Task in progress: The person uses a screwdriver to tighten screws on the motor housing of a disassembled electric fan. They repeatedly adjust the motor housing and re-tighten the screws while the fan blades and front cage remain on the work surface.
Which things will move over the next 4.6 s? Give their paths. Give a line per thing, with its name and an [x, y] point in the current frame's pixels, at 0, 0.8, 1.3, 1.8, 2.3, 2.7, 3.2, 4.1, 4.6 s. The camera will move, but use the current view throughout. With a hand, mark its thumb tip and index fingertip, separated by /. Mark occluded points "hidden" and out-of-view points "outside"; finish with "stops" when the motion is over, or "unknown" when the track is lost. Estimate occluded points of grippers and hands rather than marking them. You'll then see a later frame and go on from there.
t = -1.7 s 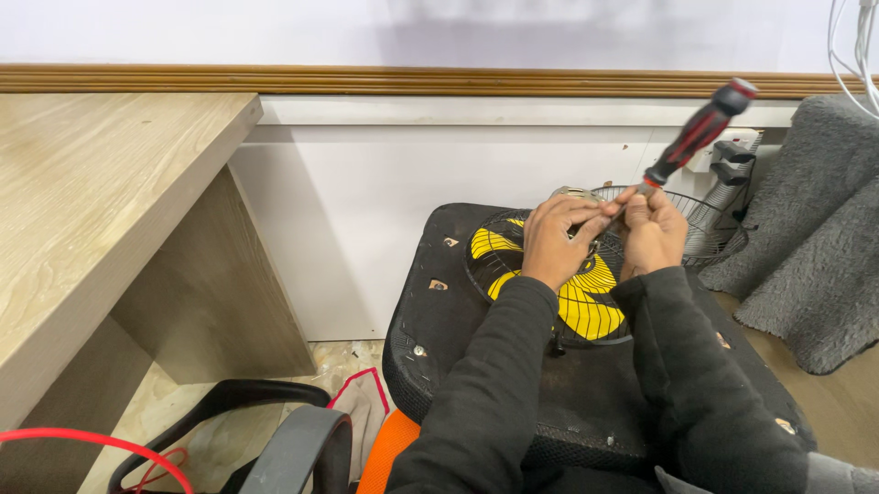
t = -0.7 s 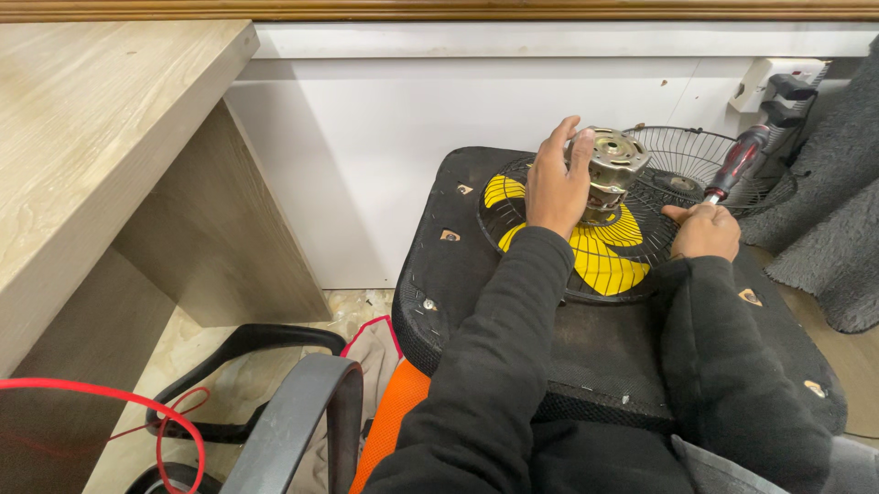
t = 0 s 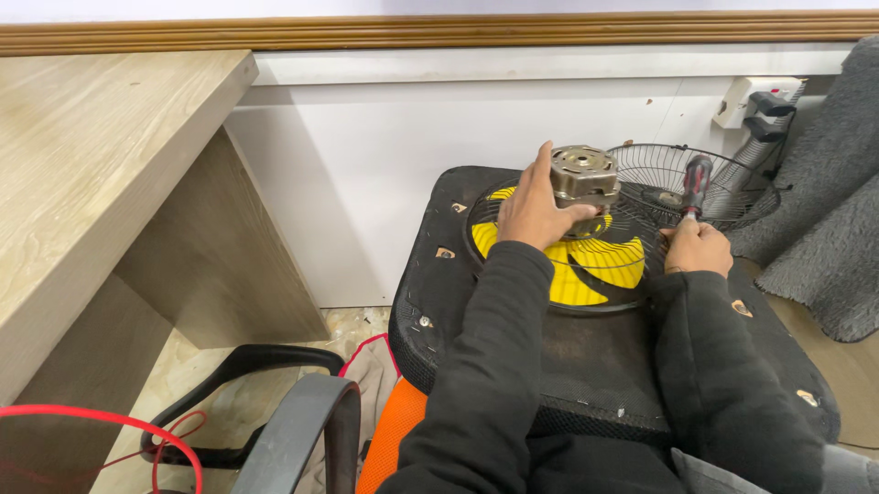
red and black screwdriver: [692, 200] [719, 192] [709, 182] [729, 178] [725, 138] [718, 129] [720, 132] [703, 123] [682, 120]
left hand: [592, 215]/[543, 142] [578, 229]/[546, 162] [612, 224]/[562, 169] [618, 231]/[565, 167] [618, 232]/[563, 167] [620, 234]/[562, 166] [623, 229]/[555, 162] [633, 210]/[561, 166] [635, 214]/[567, 168]
right hand: [689, 221]/[673, 237] [710, 213]/[702, 227] [671, 200]/[661, 208] [683, 193]/[673, 201] [672, 160]/[665, 168] [657, 172]/[662, 170] [665, 165]/[652, 162] [662, 165]/[645, 159] [651, 160]/[647, 156]

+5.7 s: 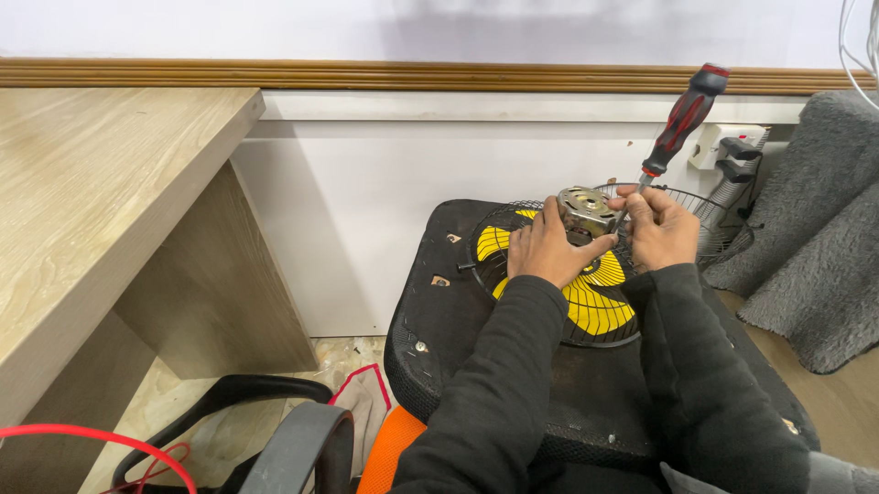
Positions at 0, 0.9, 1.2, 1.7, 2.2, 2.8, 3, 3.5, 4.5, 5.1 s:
red and black screwdriver: [661, 156] [643, 157] [653, 158] [656, 156] [649, 155] [652, 155] [651, 153] [657, 153] [652, 156] [643, 154]

